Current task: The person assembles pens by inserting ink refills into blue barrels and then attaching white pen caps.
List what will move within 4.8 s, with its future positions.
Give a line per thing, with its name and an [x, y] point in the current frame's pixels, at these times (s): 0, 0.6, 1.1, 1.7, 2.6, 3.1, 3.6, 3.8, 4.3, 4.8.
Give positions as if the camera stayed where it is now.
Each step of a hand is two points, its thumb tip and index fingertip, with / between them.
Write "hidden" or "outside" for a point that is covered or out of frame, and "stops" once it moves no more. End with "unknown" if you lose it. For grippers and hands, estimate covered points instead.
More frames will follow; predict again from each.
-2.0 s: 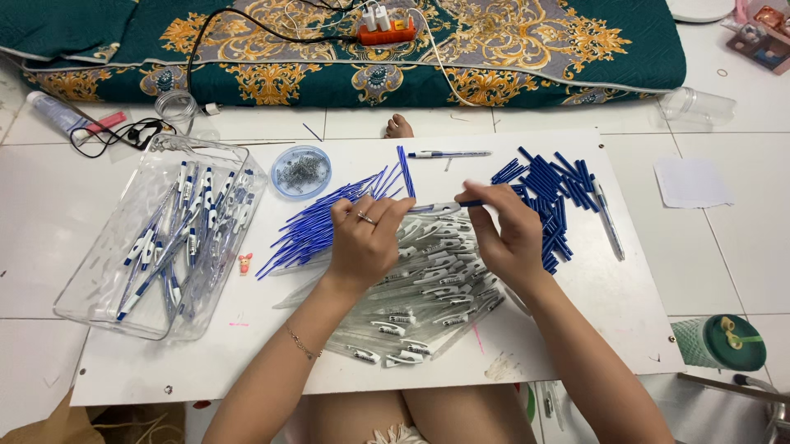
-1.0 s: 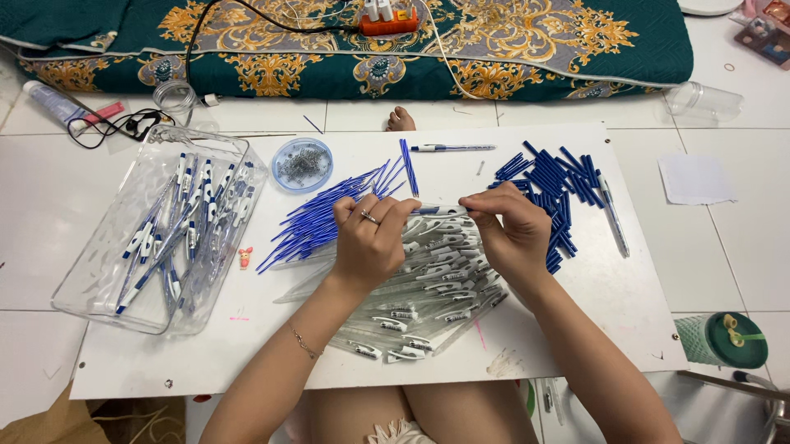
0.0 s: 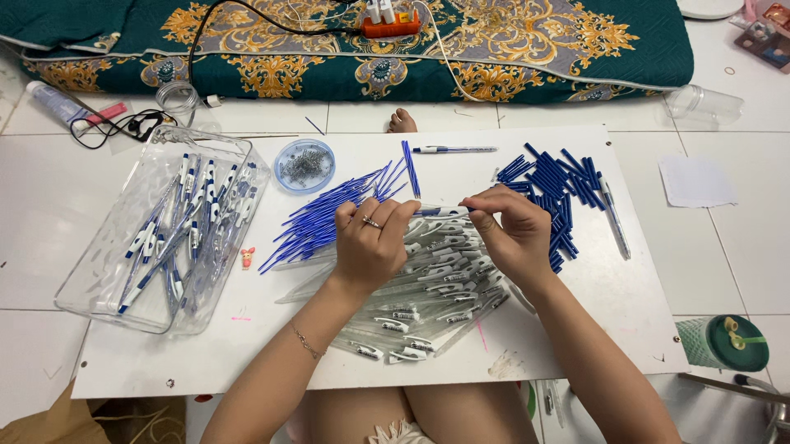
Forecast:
thin blue ink refill: hidden hidden hidden hidden [399, 193] [416, 207] [420, 210] [422, 219] [417, 203] [418, 206]
left hand: [397, 212]/[415, 207] [202, 205]/[187, 208] [357, 207]/[352, 203] [360, 218]/[352, 215] [383, 202]/[401, 195] [389, 204]/[411, 205] [392, 209]/[414, 208] [406, 220]/[424, 214] [387, 207]/[410, 203] [385, 210]/[409, 205]
right hand: [468, 207]/[464, 203] [498, 191]/[489, 181] [484, 190]/[486, 184] [477, 192]/[482, 188] [463, 192]/[458, 191] [446, 204]/[439, 204] [446, 207]/[438, 207] [437, 219]/[428, 211] [452, 226]/[450, 216] [444, 236]/[442, 227]

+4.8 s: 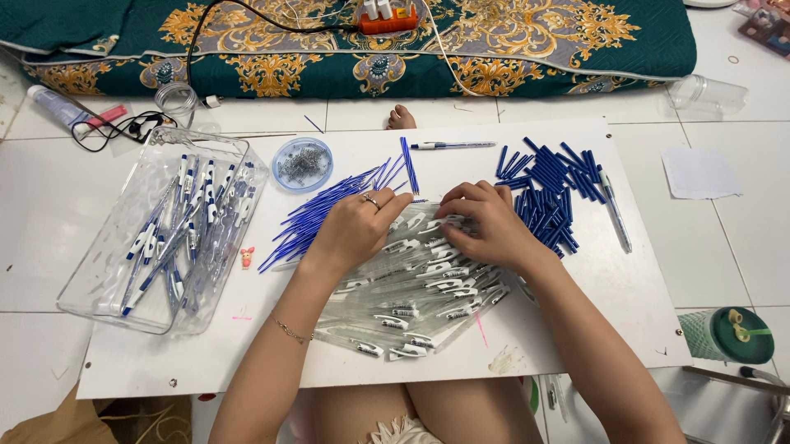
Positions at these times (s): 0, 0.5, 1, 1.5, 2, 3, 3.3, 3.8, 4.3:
clear pen barrel with white clip: [452, 220] [497, 197] [449, 208] [452, 227] [456, 248] [436, 213] [433, 213] [432, 209] [429, 205]
dark blue pen tube: hidden hidden hidden hidden hidden hidden [501, 167] [489, 176] [479, 187]
left hand: [382, 205]/[406, 200] [384, 204]/[409, 199] [395, 208]/[418, 205] [429, 239]/[447, 229] [442, 240]/[441, 231] [420, 220]/[419, 214] [421, 222]/[415, 216] [416, 220]/[411, 218] [414, 218]/[409, 214]
right hand: [442, 231]/[439, 222] [505, 169]/[494, 164] [450, 205]/[442, 199] [435, 226]/[430, 221] [438, 251]/[445, 242] [499, 200]/[498, 192] [493, 168]/[500, 163] [514, 164]/[503, 166] [501, 172]/[494, 172]

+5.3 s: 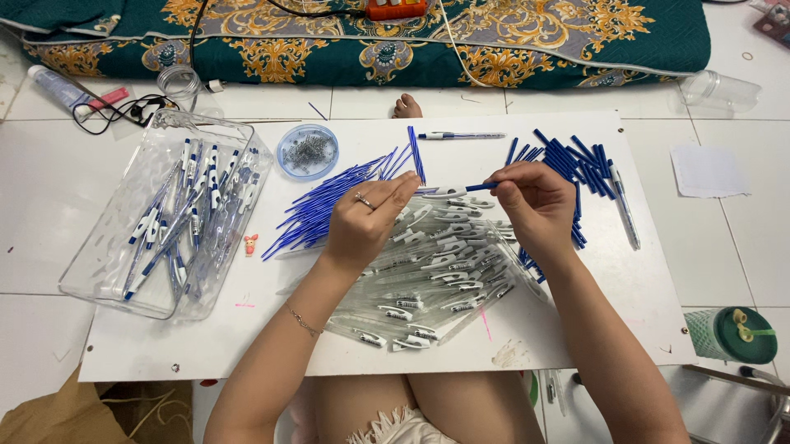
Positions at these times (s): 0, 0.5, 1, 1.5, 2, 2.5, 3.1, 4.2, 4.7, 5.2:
clear pen barrel with white clip: [432, 191] [429, 202] [432, 209] [225, 126] hidden hidden hidden hidden hidden hidden
dark blue pen tube: [484, 186] [467, 204] hidden hidden hidden hidden hidden hidden hidden hidden
left hand: [406, 187]/[423, 179] [406, 193]/[414, 191] [414, 198]/[421, 195] [224, 156]/[215, 146] [248, 154]/[237, 151] [370, 204]/[363, 199] [365, 205]/[357, 208] [355, 187]/[372, 178] [344, 177]/[346, 169] [293, 168]/[297, 157]
right hand: [498, 181]/[497, 180] [469, 208]/[471, 201] [459, 219]/[458, 208] [482, 180]/[473, 172] [487, 180]/[478, 177] [507, 188]/[508, 169] [507, 188]/[506, 173] [481, 205]/[477, 198] [520, 168]/[513, 169] [562, 187]/[539, 175]

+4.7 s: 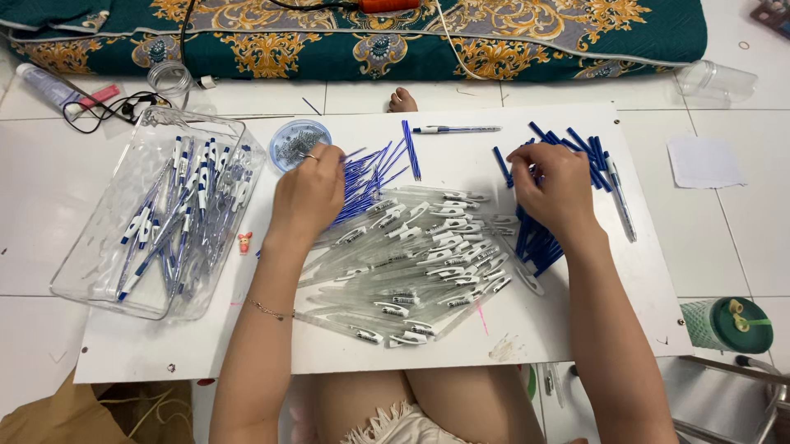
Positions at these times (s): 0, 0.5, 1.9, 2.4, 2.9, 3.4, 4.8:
thin blue ink refill: hidden [296, 149] [350, 184] [389, 188] [428, 212] [428, 197] [421, 191]
left hand: [339, 170]/[341, 162] [288, 162]/[291, 151] [353, 189]/[363, 180] [384, 193]/[385, 193] [428, 213]/[430, 212] [421, 197]/[434, 205] [417, 194]/[424, 196]
right hand: [516, 159]/[508, 160] [558, 178]/[535, 166] [460, 217]/[448, 206] [460, 219]/[449, 202] [443, 211]/[434, 204] [469, 188]/[463, 184] [456, 216]/[457, 207]

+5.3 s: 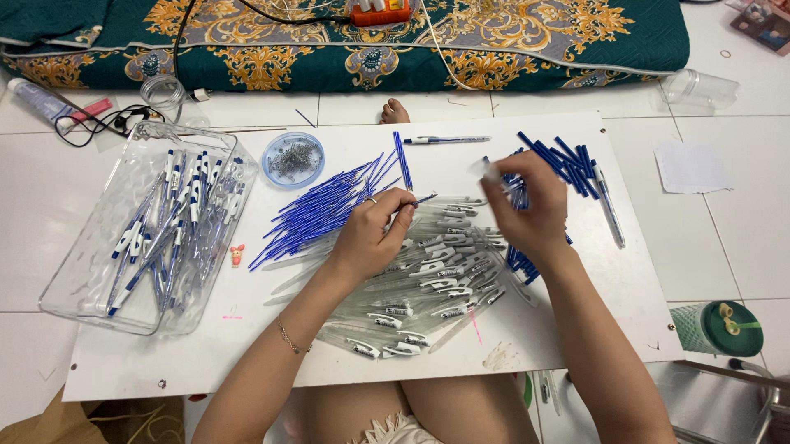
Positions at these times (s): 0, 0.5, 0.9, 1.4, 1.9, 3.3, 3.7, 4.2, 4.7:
clear pen barrel with white clip: [496, 179] [431, 207] [444, 218] [420, 188] [418, 200] stops
dark blue pen tube: hidden hidden hidden hidden [489, 165] [477, 191] [468, 194] [450, 192] hidden
left hand: [408, 205]/[416, 211] [415, 220]/[422, 204] [429, 257]/[410, 220] [403, 201]/[409, 186] [402, 199]/[408, 195] [391, 196]/[409, 193] [384, 193]/[402, 193] stops
right hand: [488, 173]/[491, 170] [446, 203]/[441, 207] [449, 220]/[452, 211] [478, 165]/[481, 160] [493, 170]/[495, 168] [463, 188]/[463, 193] [453, 197]/[451, 197] [458, 191]/[453, 188] [454, 192]/[453, 187]

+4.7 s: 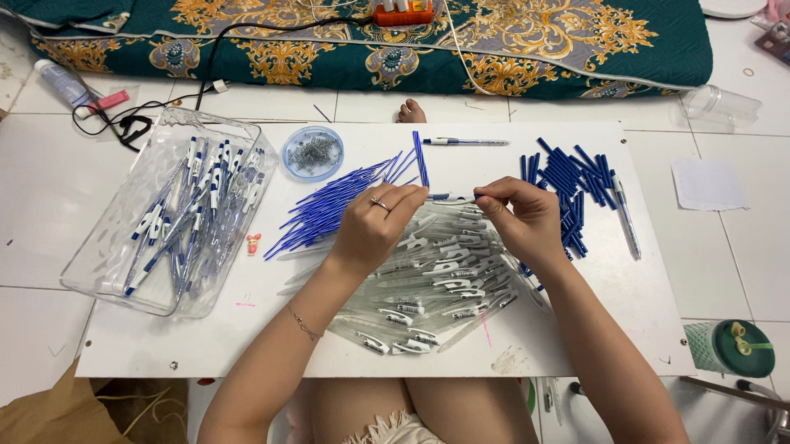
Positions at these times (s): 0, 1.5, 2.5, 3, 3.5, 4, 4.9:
clear pen barrel with white clip: [439, 197] [304, 140] hidden hidden hidden hidden hidden
left hand: [411, 192]/[426, 193] [286, 160]/[289, 154] [324, 201]/[320, 197] [314, 197]/[321, 184] [320, 200]/[330, 191] [328, 200]/[338, 191] [347, 192]/[360, 177]
right hand: [477, 194]/[476, 189] [476, 191]/[468, 187] [500, 200]/[486, 194] [495, 201]/[483, 195] [486, 201]/[483, 196] [486, 199]/[483, 195] [500, 198]/[499, 189]

